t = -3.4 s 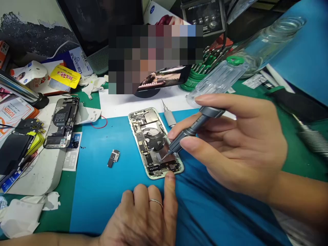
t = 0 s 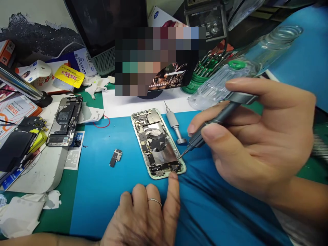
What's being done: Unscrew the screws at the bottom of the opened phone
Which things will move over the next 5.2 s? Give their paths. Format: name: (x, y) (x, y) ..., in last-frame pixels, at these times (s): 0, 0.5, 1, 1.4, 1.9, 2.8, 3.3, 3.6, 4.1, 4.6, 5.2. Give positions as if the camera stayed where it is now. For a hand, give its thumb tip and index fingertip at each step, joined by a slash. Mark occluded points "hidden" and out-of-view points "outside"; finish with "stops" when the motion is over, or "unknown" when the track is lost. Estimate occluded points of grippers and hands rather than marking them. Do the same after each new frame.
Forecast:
dark gray precision screwdriver: (214, 125) (232, 134) hidden hidden (244, 136) (235, 136) (231, 135) (238, 137) (231, 136) (230, 138) (223, 143)
left hand: outside/(172, 174) (171, 183)/(163, 169) (171, 181)/(170, 176) (172, 180)/(172, 177) (169, 172)/(171, 173) (168, 172)/(171, 169) (168, 172)/(172, 169) (169, 171)/(172, 169) (167, 172)/(171, 170) stops

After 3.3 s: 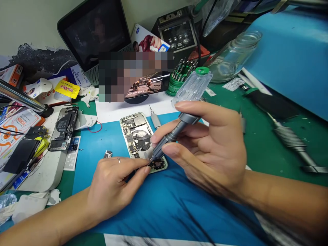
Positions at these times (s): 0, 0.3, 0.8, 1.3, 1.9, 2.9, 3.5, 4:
dark gray precision screwdriver: (172, 136) (172, 138) (170, 137) (171, 138) (167, 143) (169, 133) (168, 135) (163, 146)
left hand: (147, 169)/(151, 166) (148, 168)/(151, 167) (147, 169)/(151, 167) (146, 169)/(150, 167) (147, 169)/(150, 168) (149, 169)/(149, 164) (146, 168)/(149, 169) (157, 199)/(157, 191)
right hand: (162, 150)/(182, 109) (162, 153)/(185, 110) (161, 152)/(178, 112) (161, 152)/(179, 111) (158, 154)/(170, 115) (162, 144)/(176, 102) (162, 146)/(172, 106) (159, 156)/(165, 125)

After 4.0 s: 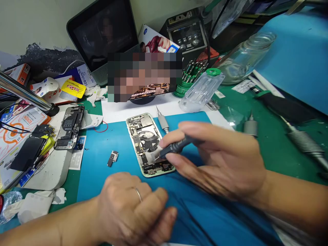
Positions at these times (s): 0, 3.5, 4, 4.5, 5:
dark gray precision screwdriver: (176, 147) (175, 165) (173, 141) stops
left hand: (168, 202)/(167, 193) (172, 205)/(152, 185) (172, 207)/(157, 170) stops
right hand: (170, 156)/(185, 124) (172, 180)/(154, 180) (168, 121)/(167, 118) (171, 125)/(171, 126) (167, 125)/(178, 127)

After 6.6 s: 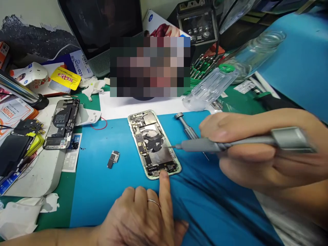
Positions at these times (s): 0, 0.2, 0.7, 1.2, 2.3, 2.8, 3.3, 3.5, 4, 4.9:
silver precision screwdriver: (236, 143) (214, 156) (195, 163) (195, 163) (199, 161) (219, 171) (246, 184) (255, 190) (207, 119) (185, 108)
left hand: (182, 212)/(166, 174) (184, 213)/(169, 177) (185, 212)/(165, 185) (184, 212)/(165, 185) (184, 212)/(169, 179) (183, 216)/(169, 177) (179, 200)/(169, 182) (175, 199)/(173, 195) (192, 220)/(174, 216) (192, 218)/(178, 220)
right hand: (221, 150)/(207, 143) (207, 160)/(194, 154) (194, 170)/(182, 168) (193, 170)/(180, 168) (197, 168)/(181, 162) unknown

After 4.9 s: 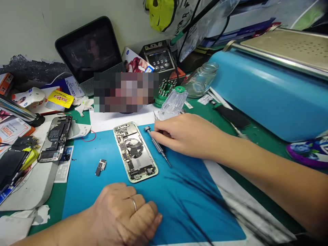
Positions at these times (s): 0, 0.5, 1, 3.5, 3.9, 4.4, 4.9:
dark gray precision screwdriver: (158, 146) (159, 146) (160, 147) hidden (146, 156) (145, 155) (164, 141)
silver precision screwdriver: (157, 121) (158, 129) stops
left hand: (160, 210)/(153, 216) (160, 218)/(153, 221) (159, 223)/(155, 222) (157, 209)/(150, 218) (155, 211)/(153, 214) (153, 209)/(151, 214) (142, 177)/(140, 177)
right hand: (153, 131)/(164, 138) (155, 135)/(150, 127) (153, 136)/(154, 129) unknown

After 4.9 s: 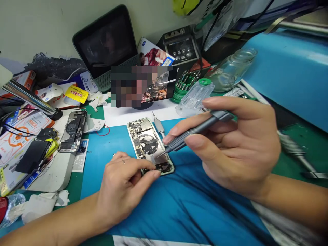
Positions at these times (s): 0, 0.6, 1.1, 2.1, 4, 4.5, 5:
dark gray precision screwdriver: (192, 135) (191, 148) (194, 145) (188, 145) (185, 142) (184, 148) (147, 160)
left hand: (159, 172)/(157, 172) (158, 171)/(155, 171) (156, 170)/(155, 167) (154, 168)/(155, 171) (158, 172)/(156, 169) (191, 239)/(189, 223) (188, 237)/(202, 221)
right hand: (183, 139)/(208, 106) (181, 157)/(207, 123) (184, 153)/(210, 120) (182, 156)/(202, 121) (180, 150)/(192, 111) (176, 154)/(206, 128) (150, 162)/(150, 152)

